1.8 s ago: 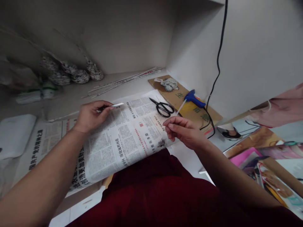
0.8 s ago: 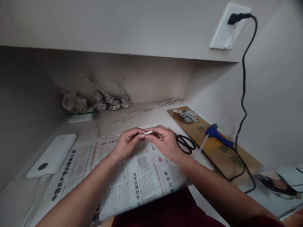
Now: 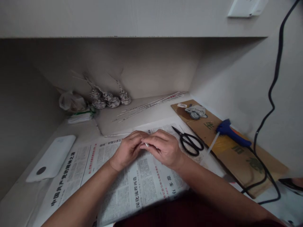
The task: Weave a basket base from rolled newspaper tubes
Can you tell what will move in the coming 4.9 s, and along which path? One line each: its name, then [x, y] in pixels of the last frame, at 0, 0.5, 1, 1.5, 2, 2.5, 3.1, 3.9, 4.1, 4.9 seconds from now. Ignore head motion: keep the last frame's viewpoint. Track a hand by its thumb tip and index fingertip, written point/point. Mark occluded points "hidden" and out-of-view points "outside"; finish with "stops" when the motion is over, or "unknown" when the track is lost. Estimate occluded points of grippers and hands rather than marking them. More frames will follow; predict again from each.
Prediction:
single rolled newspaper tube: [118, 134] [119, 135] [113, 136] [112, 140] [113, 139] [113, 140] [142, 132] [147, 116] [150, 109] [142, 113]
left hand: [147, 146]/[152, 141] [148, 147]/[152, 143] [143, 140]/[149, 136] [144, 141]/[150, 135] [143, 140]/[150, 135] [144, 138]/[149, 135] [142, 135]/[145, 131] [122, 128]/[125, 125] [119, 127]/[121, 117] [121, 130]/[125, 125]
right hand: [143, 146]/[141, 143] [144, 148]/[141, 144] [150, 141]/[147, 137] [155, 138]/[152, 137] [152, 138]/[154, 137] [153, 136]/[157, 135] [178, 115]/[176, 114] [202, 98]/[194, 97] [200, 86]/[193, 88] [159, 110]/[156, 107]

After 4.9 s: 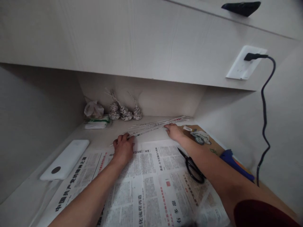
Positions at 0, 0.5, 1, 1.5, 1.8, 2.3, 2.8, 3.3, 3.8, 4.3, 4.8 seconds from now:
bundle of rolled newspaper tubes: [160, 123] [158, 123] [157, 122] [158, 119] [157, 121] [155, 122] [154, 123] [154, 119] [153, 122] [153, 122] [219, 73]
right hand: [167, 130]/[164, 127] [167, 123]/[165, 122] [158, 122]/[157, 122] [159, 118]/[158, 117] [158, 124]/[155, 121] [157, 125]/[154, 124] [159, 124]/[154, 123] [162, 121]/[158, 121] [157, 122]/[153, 122] [162, 123]/[158, 122] [196, 72]/[195, 74]

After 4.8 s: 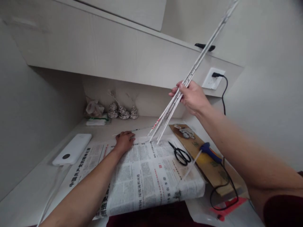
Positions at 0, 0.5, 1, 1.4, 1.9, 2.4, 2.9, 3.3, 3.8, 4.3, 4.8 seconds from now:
bundle of rolled newspaper tubes: [185, 87] [170, 93] [171, 95] [172, 96] [169, 97] [145, 127] [152, 143] [150, 145] [148, 146] stops
left hand: [133, 138]/[134, 135] [133, 138]/[135, 135] [133, 139]/[135, 135] [134, 138]/[136, 135] [134, 139]/[136, 135] [138, 136]/[140, 133] [141, 136]/[144, 130] [140, 131]/[142, 129] [141, 134]/[142, 130] [142, 135]/[141, 132] [142, 134]/[141, 134]
right hand: [178, 83]/[178, 84] [163, 98]/[163, 94] [166, 89]/[168, 91] [162, 94]/[165, 97] [158, 108]/[158, 112] [149, 134]/[155, 137] [147, 145]/[151, 148] [145, 148]/[147, 150] [145, 149]/[146, 152] [144, 147]/[145, 152] [146, 145]/[145, 152]

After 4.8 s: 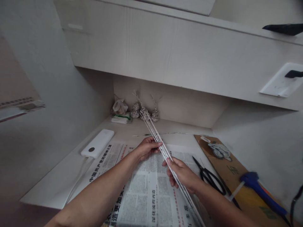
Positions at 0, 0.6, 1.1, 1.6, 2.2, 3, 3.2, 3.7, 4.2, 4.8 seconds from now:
bundle of rolled newspaper tubes: [169, 163] [170, 163] [171, 164] [171, 164] [171, 164] [170, 165] [170, 165] [170, 167] [172, 172] [173, 173]
right hand: [167, 157]/[164, 165] [167, 157]/[163, 161] [166, 156]/[163, 158] [165, 159]/[163, 160] [165, 159]/[165, 147] unknown

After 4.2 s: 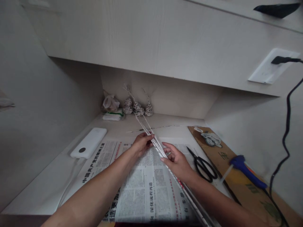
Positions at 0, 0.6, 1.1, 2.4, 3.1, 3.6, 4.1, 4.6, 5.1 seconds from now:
bundle of rolled newspaper tubes: [168, 163] [169, 165] [171, 164] [153, 136] [142, 127] stops
pair of rolled newspaper tubes: hidden hidden [173, 151] [173, 128] [176, 128] stops
left hand: [154, 136]/[153, 135] [154, 135]/[153, 135] [155, 133]/[154, 134] [137, 125]/[138, 123] [131, 123]/[132, 121] [145, 127]/[146, 128] [145, 129]/[147, 129] stops
right hand: [163, 159]/[162, 144] [161, 158]/[162, 147] [167, 143]/[168, 147] [178, 123]/[174, 129] [185, 128]/[182, 134] [184, 131]/[179, 135] [192, 128]/[183, 133] [190, 129]/[180, 133] [189, 129]/[178, 134]

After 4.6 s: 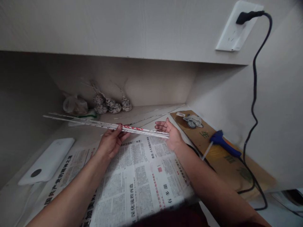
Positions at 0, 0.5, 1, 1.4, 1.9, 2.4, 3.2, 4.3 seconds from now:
bundle of rolled newspaper tubes: [112, 127] [112, 127] [132, 136] [137, 144] [135, 143] [143, 153] [153, 177] [155, 188]
left hand: [121, 127]/[122, 126] [120, 126]/[121, 126] [132, 133]/[134, 132] [136, 136]/[137, 136] [126, 127]/[128, 128] [123, 126]/[123, 124] [100, 118]/[121, 116] [114, 121]/[136, 127]
right hand: [167, 117]/[157, 124] [165, 117]/[156, 124] [149, 138]/[146, 124] [139, 152]/[130, 147] [143, 140]/[140, 135] [139, 154]/[141, 162] [148, 174]/[151, 182] [150, 182]/[152, 191]

